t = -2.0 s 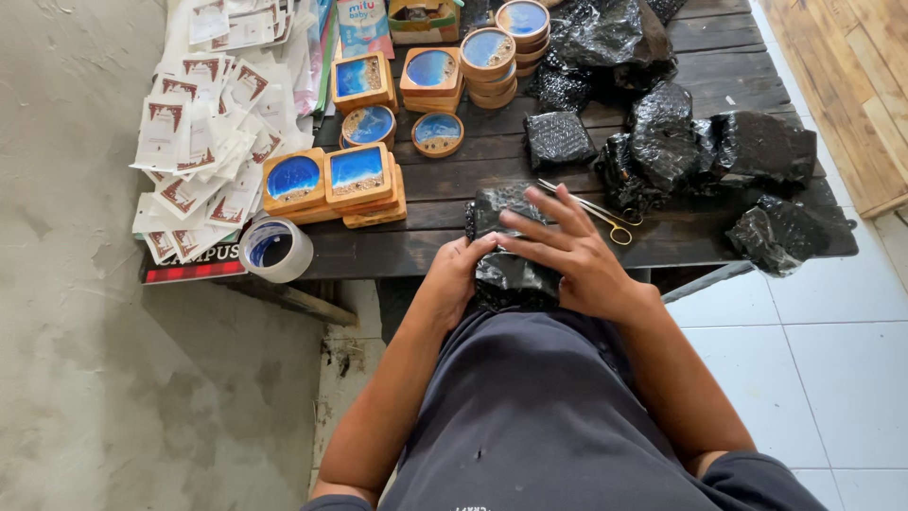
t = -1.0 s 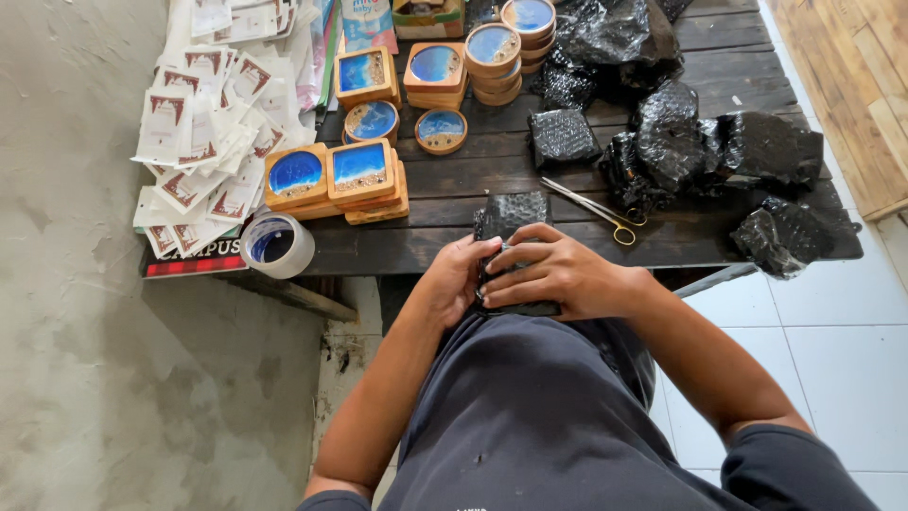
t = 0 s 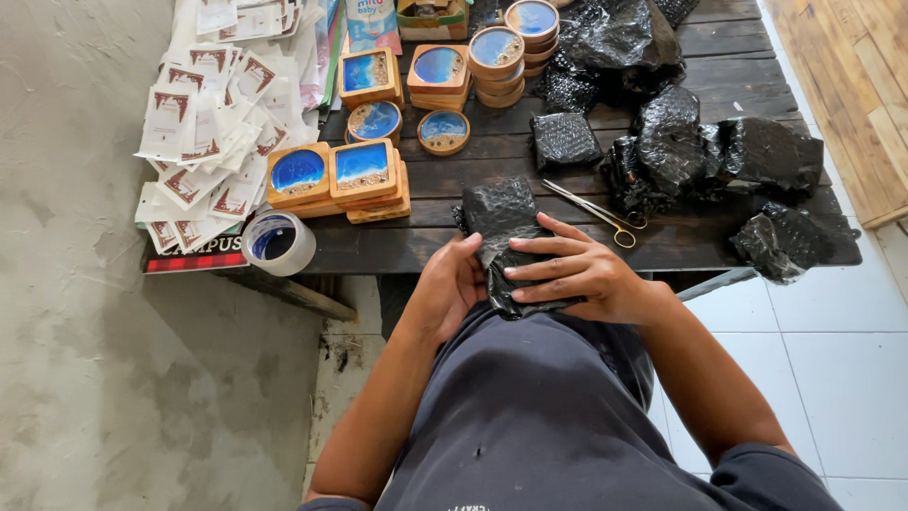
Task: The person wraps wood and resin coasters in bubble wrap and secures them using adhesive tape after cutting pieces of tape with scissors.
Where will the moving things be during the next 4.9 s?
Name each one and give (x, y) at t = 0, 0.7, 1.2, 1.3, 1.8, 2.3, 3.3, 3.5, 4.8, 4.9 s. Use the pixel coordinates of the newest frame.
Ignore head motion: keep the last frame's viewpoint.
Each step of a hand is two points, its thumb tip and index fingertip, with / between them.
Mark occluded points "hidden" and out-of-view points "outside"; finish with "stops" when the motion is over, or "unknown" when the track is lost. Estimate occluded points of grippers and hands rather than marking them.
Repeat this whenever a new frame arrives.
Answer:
left hand: (481, 241)/(487, 240) (498, 263)/(496, 230) (490, 247)/(474, 224) (478, 239)/(443, 216) (501, 267)/(493, 246) (491, 256)/(500, 239) (504, 268)/(496, 261) (505, 265)/(499, 256) (498, 257)/(502, 247) (498, 256)/(502, 245)
right hand: (555, 319)/(509, 300) (557, 322)/(516, 300) (533, 286)/(518, 262) (527, 265)/(519, 248) (529, 255)/(530, 246) (530, 257)/(513, 246) (518, 271)/(520, 257) (516, 264)/(519, 259) (525, 245)/(529, 242) (524, 243)/(528, 243)

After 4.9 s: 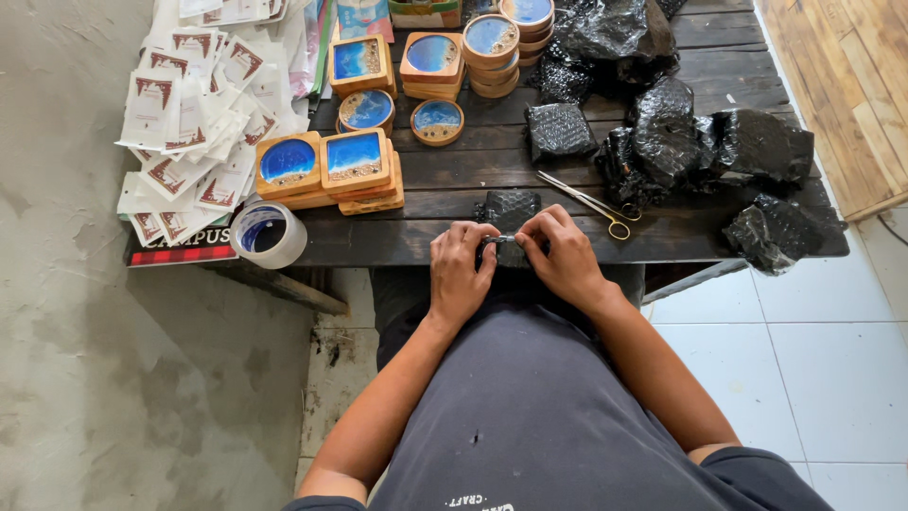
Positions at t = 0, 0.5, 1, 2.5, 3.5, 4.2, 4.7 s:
coaster package in black bubble wrap: (508, 224) (512, 227) (519, 226) (516, 237) (495, 235) (478, 250) (533, 238)
left hand: (493, 247)/(497, 236) (506, 208)/(479, 208) (512, 215)/(499, 200) (513, 214)/(511, 205) (507, 257)/(485, 190) (488, 254)/(474, 207) (498, 280)/(507, 251)
right hand: (519, 234)/(523, 234) (525, 238)/(529, 238) (525, 239)/(530, 240) (516, 246)/(518, 241) (515, 243)/(511, 236) (504, 280)/(495, 249) (522, 271)/(508, 233)

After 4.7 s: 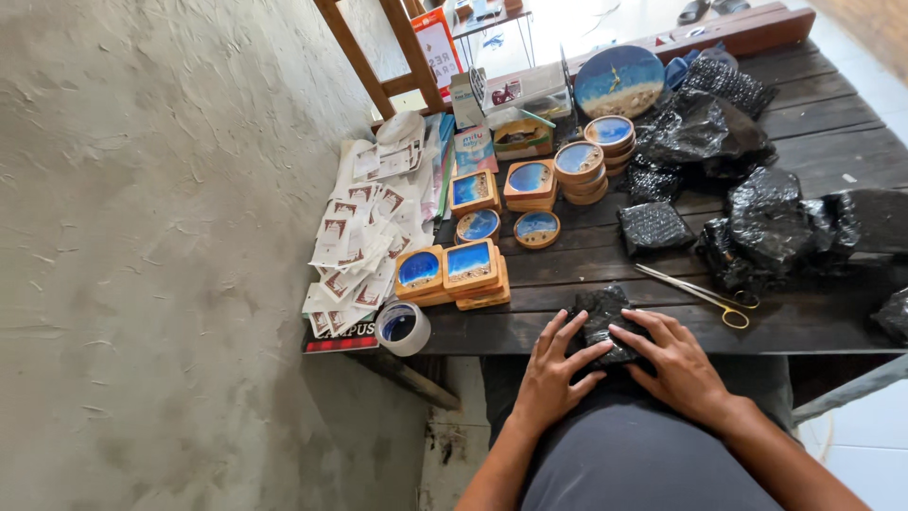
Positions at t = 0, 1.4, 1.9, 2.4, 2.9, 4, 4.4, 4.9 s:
coaster package in black bubble wrap: (606, 325) (532, 245) stops
roll of clear adhesive tape: (403, 329) (439, 351) (585, 383) (593, 368) (587, 356) (578, 348) (564, 337) (581, 339)
left hand: (602, 372)/(607, 343) (435, 374)/(430, 368) (547, 384)/(549, 343) (572, 388)/(567, 357) (570, 351)/(576, 324) (551, 327)/(565, 301) (525, 316)/(552, 300) (554, 320)/(551, 288)
right hand: (629, 365)/(610, 328) (615, 366)/(609, 309) (612, 417)/(600, 361) (603, 405)/(611, 384) (617, 382)/(616, 370) (579, 330)/(573, 337) (573, 337)/(570, 329) (581, 350)/(585, 340)

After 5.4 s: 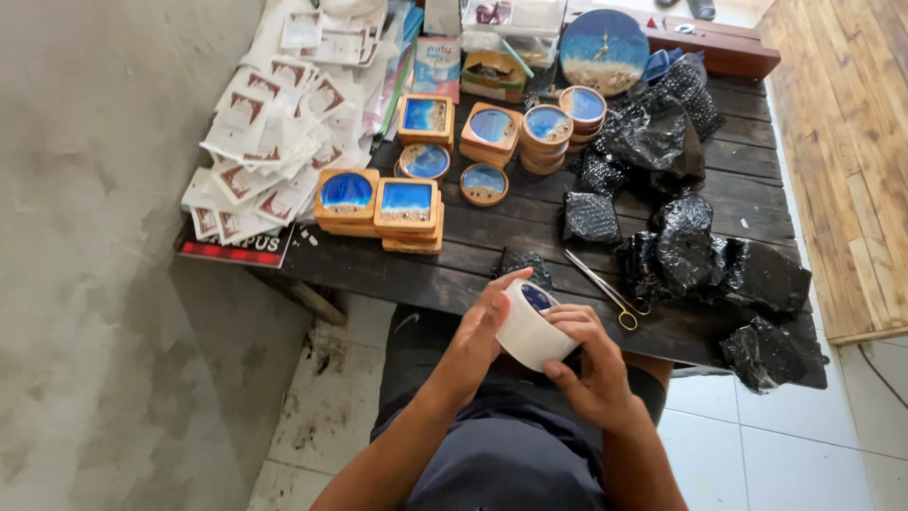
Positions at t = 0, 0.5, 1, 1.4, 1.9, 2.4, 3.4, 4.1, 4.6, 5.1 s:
roll of clear adhesive tape: (535, 325) (524, 324) (544, 329) (537, 328) (530, 341) (542, 342) (552, 374) (550, 374) (531, 358) (533, 332)
left hand: (505, 295)/(533, 275) (504, 305)/(518, 281) (519, 318)/(530, 298) (502, 315)/(525, 288) (487, 307)/(535, 319) (497, 310)/(537, 329) (536, 376)/(545, 356) (537, 386)/(537, 369) (503, 317)/(510, 339) (493, 314)/(516, 311)
right hand: (552, 367)/(550, 332) (565, 342)/(550, 323) (570, 346)/(566, 335) (566, 355)/(563, 321) (525, 378)/(528, 351) (532, 372)/(549, 369) (557, 404)/(569, 343) (562, 401)/(555, 341) (563, 376)/(578, 355) (565, 347)/(579, 331)

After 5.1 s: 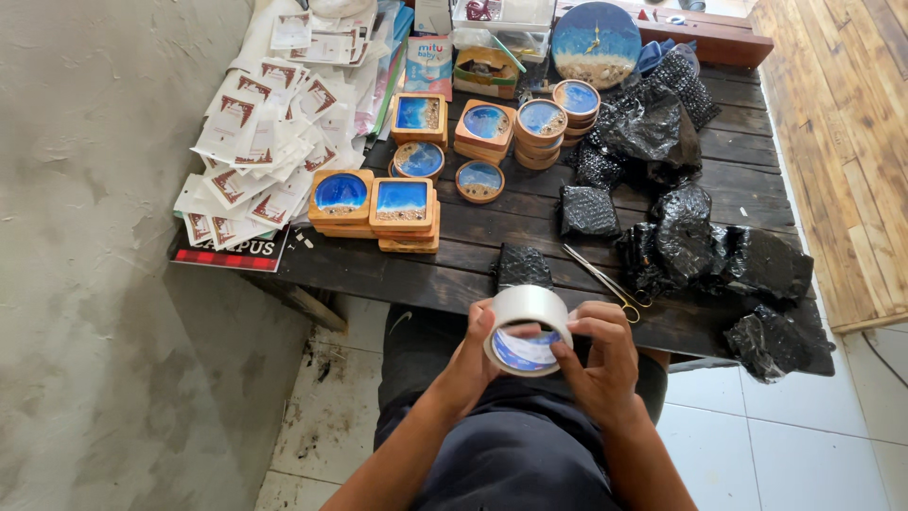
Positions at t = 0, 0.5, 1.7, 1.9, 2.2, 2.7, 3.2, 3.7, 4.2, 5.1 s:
roll of clear adhesive tape: (528, 331) (533, 336) (518, 327) (514, 328) (511, 325) (545, 357) (567, 372) (566, 379) (566, 385) (582, 405)
left hand: (488, 312)/(511, 310) (503, 327)/(552, 322) (472, 309)/(548, 314) (467, 309)/(549, 318) (462, 312)/(534, 308) (550, 414)/(517, 300) (570, 434)/(553, 318) (571, 445)/(561, 340) (567, 452)/(562, 333) (565, 465)/(567, 338)
right hand: (560, 346)/(575, 330) (568, 353)/(580, 330) (547, 365)/(565, 352) (543, 368)/(564, 342) (546, 363)/(559, 350) (617, 355)/(554, 308) (618, 357)/(586, 327) (609, 360)/(576, 331) (611, 371)/(578, 333) (632, 360)/(585, 355)

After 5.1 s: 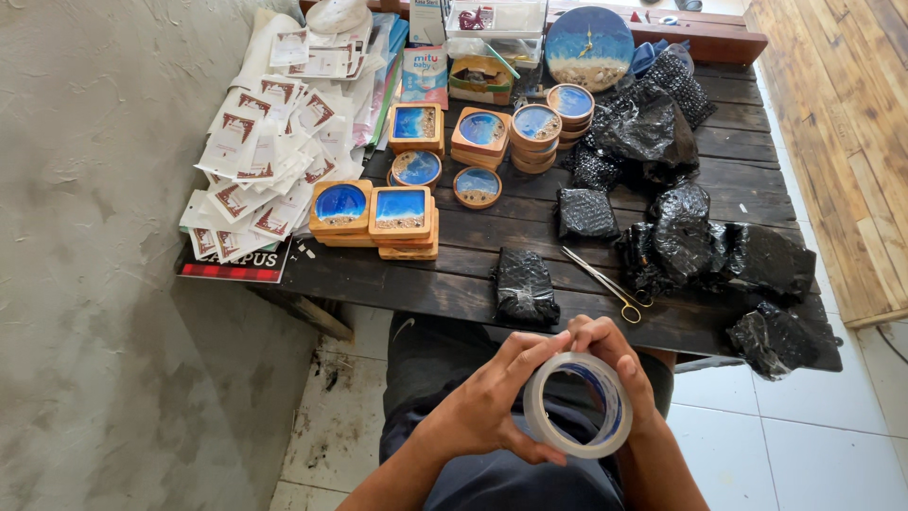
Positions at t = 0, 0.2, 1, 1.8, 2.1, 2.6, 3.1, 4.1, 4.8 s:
roll of clear adhesive tape: (577, 405) (576, 399) (577, 400) (579, 403) (574, 398) (574, 397) (572, 398) (512, 385) (494, 365)
left hand: (562, 465)/(561, 338) (560, 459)/(563, 338) (562, 458)/(562, 338) (563, 461)/(565, 339) (560, 456)/(560, 334) (560, 456)/(562, 333) (560, 456)/(559, 332) (500, 360)/(512, 314) (478, 337)/(504, 307)
right hand: (625, 358)/(581, 355) (620, 357)/(585, 352) (607, 358)/(585, 359) (607, 360)/(588, 363) (605, 359)/(587, 358) (606, 361)/(591, 360) (605, 359)/(590, 359) (561, 367)/(553, 360) (584, 380)/(573, 351)

